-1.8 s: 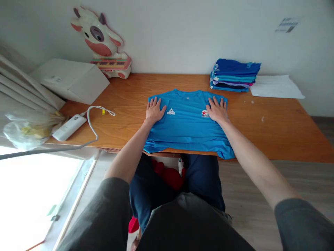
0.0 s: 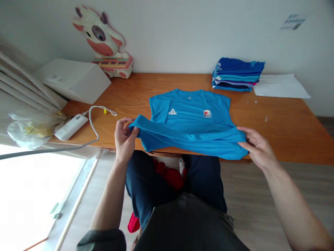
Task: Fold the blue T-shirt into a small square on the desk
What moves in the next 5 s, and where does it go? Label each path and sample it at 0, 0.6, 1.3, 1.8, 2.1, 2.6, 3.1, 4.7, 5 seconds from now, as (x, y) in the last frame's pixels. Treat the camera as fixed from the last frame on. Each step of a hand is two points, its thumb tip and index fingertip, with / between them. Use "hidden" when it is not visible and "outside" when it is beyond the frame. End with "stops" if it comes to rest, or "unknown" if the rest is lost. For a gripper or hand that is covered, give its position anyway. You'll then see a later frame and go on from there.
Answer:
blue T-shirt with white print: (189, 125) (188, 124) (188, 124) (188, 124) (188, 133) (187, 147) (190, 134) (187, 126) (188, 126)
left hand: (139, 127)/(131, 122) (147, 122)/(143, 114) (148, 127)/(145, 126) (130, 152)/(123, 151) (112, 166)/(105, 168) (103, 190)/(99, 187) (114, 154)/(98, 156) (125, 126)/(126, 123) (127, 124)/(128, 121)
right hand: (236, 141)/(235, 130) (225, 128)/(226, 119) (220, 124)/(220, 125) (236, 146)/(232, 141) (241, 161)/(238, 160) (241, 191)/(236, 191) (265, 182)/(263, 179) unknown

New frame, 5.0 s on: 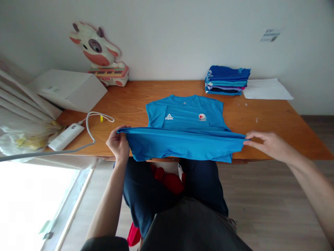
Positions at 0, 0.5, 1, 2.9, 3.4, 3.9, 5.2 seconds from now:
blue T-shirt with white print: (184, 130) (184, 129) (184, 128) (186, 132) (187, 166) (190, 165) (186, 124)
left hand: (125, 131)/(125, 128) (127, 135)/(126, 135) (128, 136)/(127, 136) (93, 150)/(91, 149) (82, 204)/(95, 204) (111, 201)/(117, 205) (144, 101)/(143, 101)
right hand: (238, 134)/(244, 137) (230, 134)/(233, 129) (224, 135)/(230, 134) (277, 146)/(277, 137) unknown

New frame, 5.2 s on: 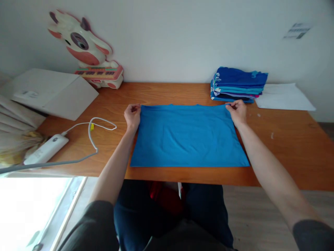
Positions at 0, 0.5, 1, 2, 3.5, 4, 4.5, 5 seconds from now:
left hand: (140, 108)/(139, 108) (127, 154)/(127, 153) (133, 161)/(132, 161) (132, 163)/(129, 162) (132, 164)/(133, 160) (130, 167)/(133, 162) (133, 168)/(136, 166) (132, 168)/(134, 163)
right hand: (226, 105)/(233, 105) (244, 150)/(246, 148) (240, 156)/(244, 160) (245, 158)/(247, 153) (244, 157)/(242, 154) (249, 165)/(246, 162) (247, 168)/(245, 165) (249, 168)/(245, 162)

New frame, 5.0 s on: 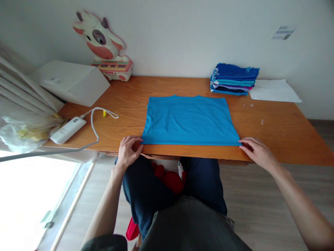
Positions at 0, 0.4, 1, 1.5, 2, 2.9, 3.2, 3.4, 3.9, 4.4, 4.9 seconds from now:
blue T-shirt with white print: (189, 121) (188, 121) (189, 121) (189, 122) (190, 123) (189, 123) (189, 123) (189, 123) (189, 123) (190, 127) (190, 130)
right hand: (241, 146)/(238, 143) (241, 146)/(239, 145) (241, 144)/(239, 145) (243, 144)/(241, 143) (248, 143)/(246, 142) (246, 143)/(245, 141) unknown

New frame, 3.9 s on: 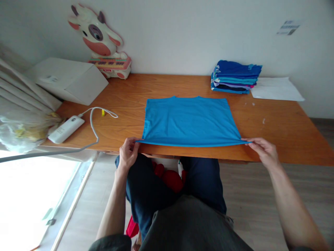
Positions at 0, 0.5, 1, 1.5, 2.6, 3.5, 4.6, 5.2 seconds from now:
blue T-shirt with white print: (189, 123) (190, 126) (190, 129) (190, 129) (189, 136) (188, 127) stops
left hand: (138, 143)/(137, 140) (138, 143)/(137, 141) (138, 143)/(136, 141) (136, 141)/(134, 141) (133, 146)/(129, 146) (145, 116)/(142, 113) (143, 115)/(139, 113) (170, 119)/(169, 110)
right hand: (248, 144)/(248, 142) (248, 144)/(248, 142) (248, 144)/(248, 142) (250, 143)/(250, 141) (255, 147)/(254, 146) (232, 115)/(233, 115) (232, 117)/(237, 115) (205, 121)/(204, 113)

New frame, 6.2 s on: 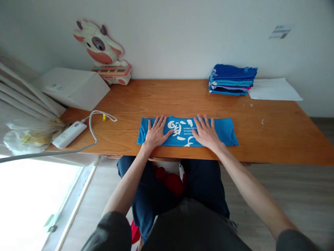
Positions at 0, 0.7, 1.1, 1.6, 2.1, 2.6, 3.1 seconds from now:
left hand: (172, 130)/(167, 116) (168, 129)/(165, 117) (167, 130)/(160, 117) (165, 131)/(160, 119) (161, 132)/(159, 121) (157, 133)/(155, 123) (146, 128)/(148, 125)
right hand: (190, 130)/(192, 115) (201, 130)/(204, 118) (212, 130)/(215, 118) (212, 130)/(215, 118) (211, 133)/(214, 119) unknown

